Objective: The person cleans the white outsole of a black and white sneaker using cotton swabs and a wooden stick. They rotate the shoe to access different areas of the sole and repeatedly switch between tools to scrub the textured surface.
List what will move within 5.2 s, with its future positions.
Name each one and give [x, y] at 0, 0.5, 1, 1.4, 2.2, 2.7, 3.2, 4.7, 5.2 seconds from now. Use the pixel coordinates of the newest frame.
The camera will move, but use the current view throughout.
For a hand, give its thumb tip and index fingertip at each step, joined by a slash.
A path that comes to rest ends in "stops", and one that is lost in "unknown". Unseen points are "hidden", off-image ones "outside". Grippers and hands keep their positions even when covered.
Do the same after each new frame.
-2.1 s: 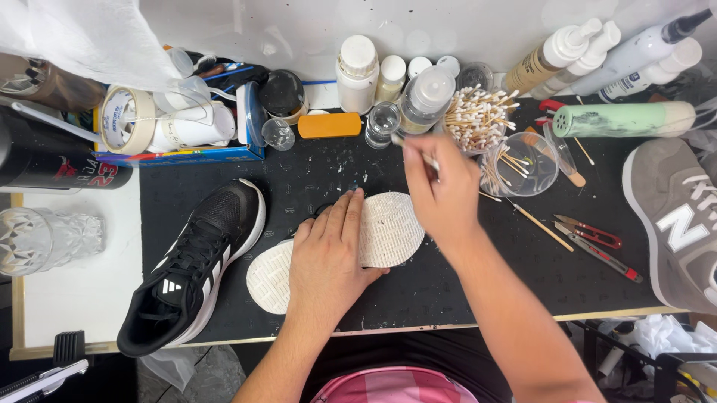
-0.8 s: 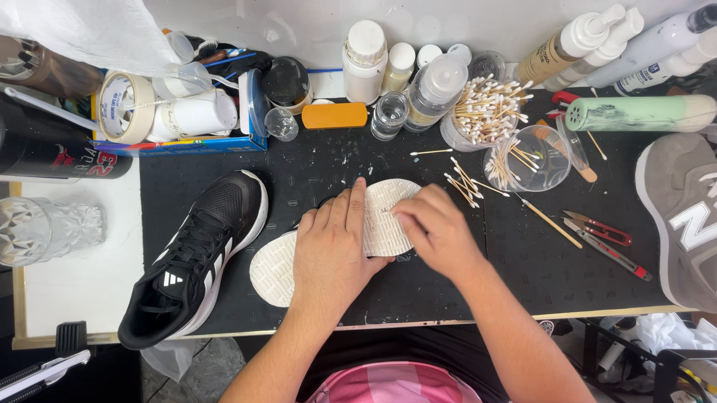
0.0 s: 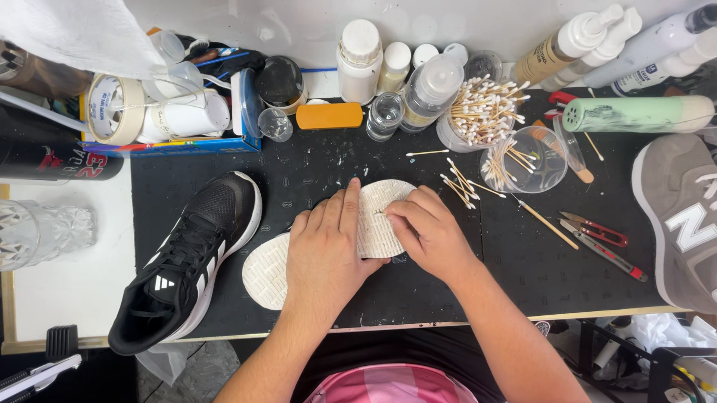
sneaker with white textured outsole: [330, 243] [330, 243] [331, 241] [331, 241] [339, 243] [339, 242] [335, 245] [333, 259] [335, 258]
long wooden stick: [547, 224] [547, 224] [547, 224] [547, 224] [563, 221] [505, 233] [451, 240] [404, 248] [400, 251]
cotton swab: [384, 213] [383, 213] [381, 211] [387, 206] [471, 214] stops
left hand: [383, 263]/[351, 179] [383, 263]/[350, 179] [382, 263]/[351, 178] [383, 265]/[350, 178] [389, 264]/[357, 179] [386, 264]/[355, 177] [370, 264]/[320, 184] [366, 259]/[328, 179] [367, 260]/[329, 179]
right hand: [394, 218]/[392, 209] [391, 217]/[390, 209] [391, 218]/[391, 210] [393, 214]/[393, 207] [547, 224]/[558, 213] [492, 247]/[494, 236] [415, 220]/[414, 209] [364, 219]/[375, 220] [363, 217]/[375, 220]

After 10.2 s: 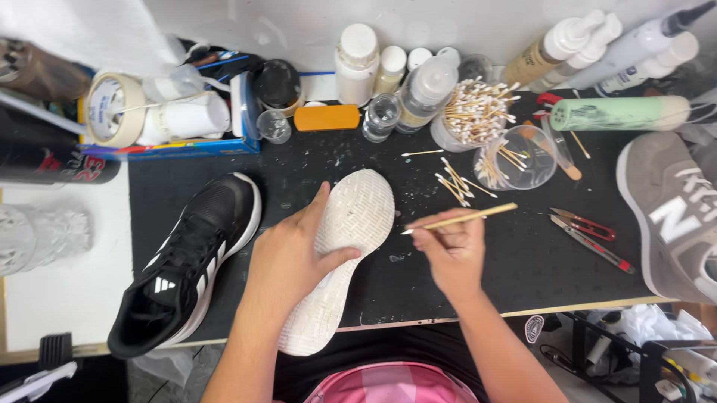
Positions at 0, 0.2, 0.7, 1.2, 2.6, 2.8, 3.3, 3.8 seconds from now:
sneaker with white textured outsole: [336, 260] [339, 260] [337, 251] [329, 233] stops
long wooden stick: [465, 217] [555, 229] [571, 185] stops
cotton swab: [460, 212] [460, 212] [463, 213] [482, 201] [493, 135] hidden hidden hidden
left hand: [361, 257]/[321, 184] [358, 255]/[323, 183] [358, 273]/[323, 186] [344, 257]/[364, 177] [350, 258]/[362, 177] stops
right hand: [421, 229]/[445, 215] [497, 228]/[508, 219] [472, 229]/[478, 218] [480, 206]/[482, 202] [488, 138]/[494, 129] [484, 137]/[491, 132] [450, 184]/[458, 181] [449, 186]/[455, 179]

